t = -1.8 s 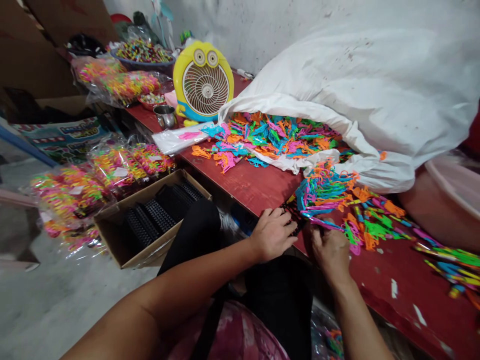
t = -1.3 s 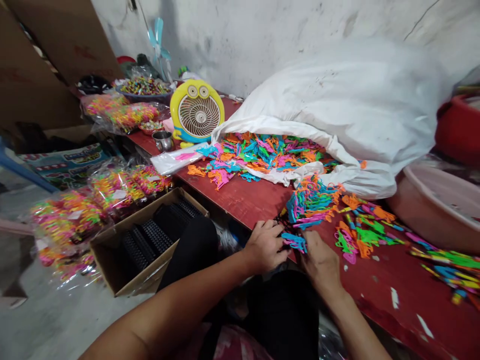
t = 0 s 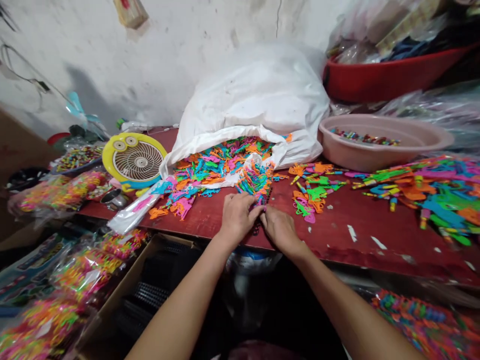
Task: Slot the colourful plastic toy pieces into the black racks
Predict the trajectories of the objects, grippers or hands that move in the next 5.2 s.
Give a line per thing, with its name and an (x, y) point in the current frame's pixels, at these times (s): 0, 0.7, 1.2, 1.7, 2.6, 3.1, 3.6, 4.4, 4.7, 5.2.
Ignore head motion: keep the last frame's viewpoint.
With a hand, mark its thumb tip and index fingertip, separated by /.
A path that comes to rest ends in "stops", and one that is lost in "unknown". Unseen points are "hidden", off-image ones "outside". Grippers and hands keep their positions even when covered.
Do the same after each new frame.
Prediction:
black rack filled with colourful toy pieces: (256, 187) (251, 189) (247, 189) stops
bunch of blue and pink toy pieces: (259, 203) (236, 196) (225, 200) (227, 204) (224, 204) (221, 209) (224, 210) (211, 207) (212, 206) (206, 208)
left hand: (262, 208)/(257, 209) (236, 200)/(233, 197) (234, 204)/(224, 198) (238, 210)/(227, 196) (234, 207)/(227, 205) (237, 211)/(231, 208) (239, 215)/(233, 215) (230, 212)/(224, 214) (231, 207)/(222, 211) (227, 209)/(219, 211)
right hand: (261, 213)/(262, 215) (269, 192)/(263, 184) (267, 192)/(263, 186) (267, 192)/(263, 186) (267, 193)/(263, 188) (267, 193)/(263, 187) (267, 193)/(264, 190) (267, 194)/(266, 192) stops

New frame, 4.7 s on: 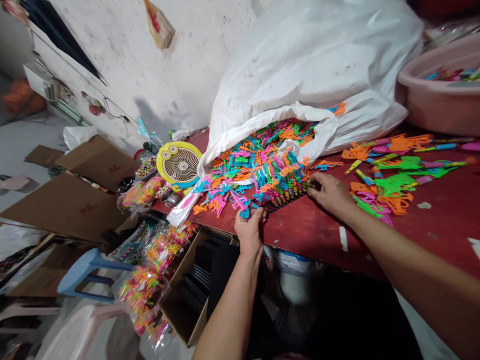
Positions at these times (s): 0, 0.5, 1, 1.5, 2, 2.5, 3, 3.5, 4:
bunch of blue and pink toy pieces: (241, 205) (235, 207) (238, 209) (238, 210) (251, 201) (258, 199) (261, 195) stops
left hand: (262, 206)/(253, 210) (257, 208)/(250, 209) (260, 209)/(258, 211) (258, 215)/(253, 217) (266, 209)/(264, 208) (268, 208)/(269, 213) (269, 205)/(268, 213) (272, 207)/(272, 209) (275, 205)/(270, 208)

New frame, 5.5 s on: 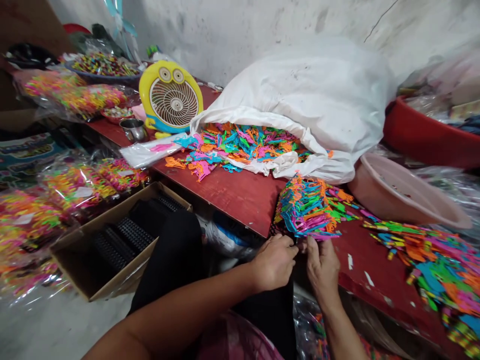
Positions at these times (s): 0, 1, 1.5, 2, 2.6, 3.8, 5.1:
black rack filled with colourful toy pieces: (300, 208) (299, 207) (306, 205) (311, 208) (305, 216) (292, 197) (281, 186)
bunch of blue and pink toy pieces: (317, 232) (310, 227) (314, 222) (327, 225) (314, 229) (300, 207) (279, 200)
left hand: (295, 263)/(298, 259) (291, 251)/(291, 250) (304, 235)/(305, 233) (337, 235)/(340, 220) (332, 214)/(332, 212) (312, 217)/(317, 205) (278, 201)/(287, 192)
right hand: (310, 239)/(308, 240) (300, 235)/(302, 238) (298, 238)/(296, 233) (302, 236)/(299, 236) (305, 234)/(301, 235) (288, 219)/(285, 219) (277, 208)/(276, 208)

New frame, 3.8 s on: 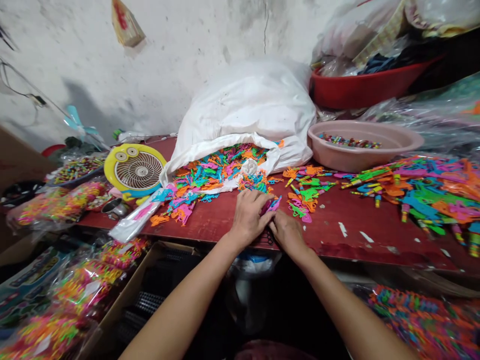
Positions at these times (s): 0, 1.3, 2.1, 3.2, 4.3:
black rack filled with colourful toy pieces: (259, 200) (243, 197) stops
bunch of blue and pink toy pieces: (271, 205) (249, 209) (277, 203) stops
left hand: (276, 211)/(275, 199) (244, 212)/(246, 201) (251, 221)/(249, 218) (247, 221)/(246, 216) (246, 221)/(243, 227)
right hand: (270, 219)/(269, 220) (252, 217)/(252, 216) (278, 208)/(282, 210) (315, 219)/(311, 220) (322, 207)/(312, 207)

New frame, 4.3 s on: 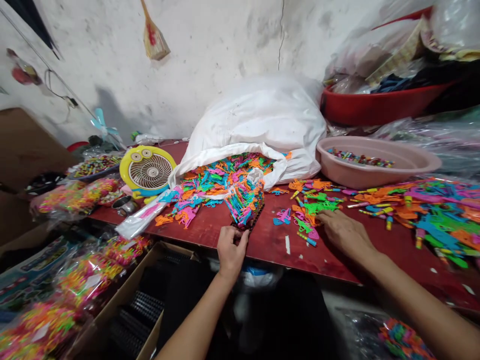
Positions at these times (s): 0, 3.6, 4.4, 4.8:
left hand: (247, 231)/(243, 236) (230, 202)/(232, 196) (248, 232)/(242, 215) (241, 228)/(242, 214)
right hand: (326, 223)/(316, 222) (273, 189)/(267, 190) (333, 222)/(330, 220) (322, 217)/(332, 220)

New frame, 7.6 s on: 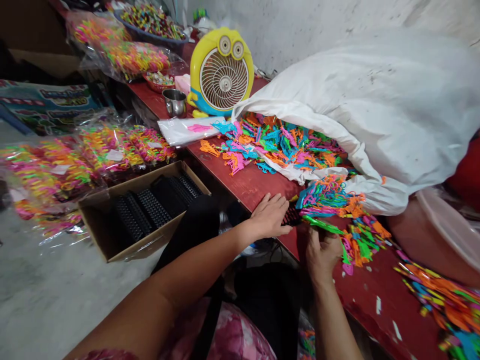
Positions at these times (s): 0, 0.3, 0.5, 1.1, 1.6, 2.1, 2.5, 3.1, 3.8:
black rack filled with colourful toy pieces: (321, 202) (319, 203) (320, 202) (319, 202) (329, 201) (330, 198) (330, 196) (319, 194) (315, 193)
bunch of green toy pieces: (324, 226) (319, 228) (315, 222) (304, 217) (313, 214) (314, 207) (318, 201) (305, 197) (295, 192)
left hand: (292, 228)/(293, 204) (291, 231)/(289, 205) (290, 231)/(289, 206) (289, 233)/(290, 208) (323, 218)/(318, 217) (323, 210)/(312, 210) (322, 206)/(312, 202) (306, 209)/(298, 203) (296, 205)/(290, 208)
right hand: (313, 227)/(311, 226) (310, 230)/(308, 228) (308, 227)/(306, 230) (304, 222)/(305, 225) (303, 221)/(301, 223) (305, 216)/(299, 216) (309, 216)/(305, 213) (325, 210)/(326, 200) (322, 210)/(322, 201)

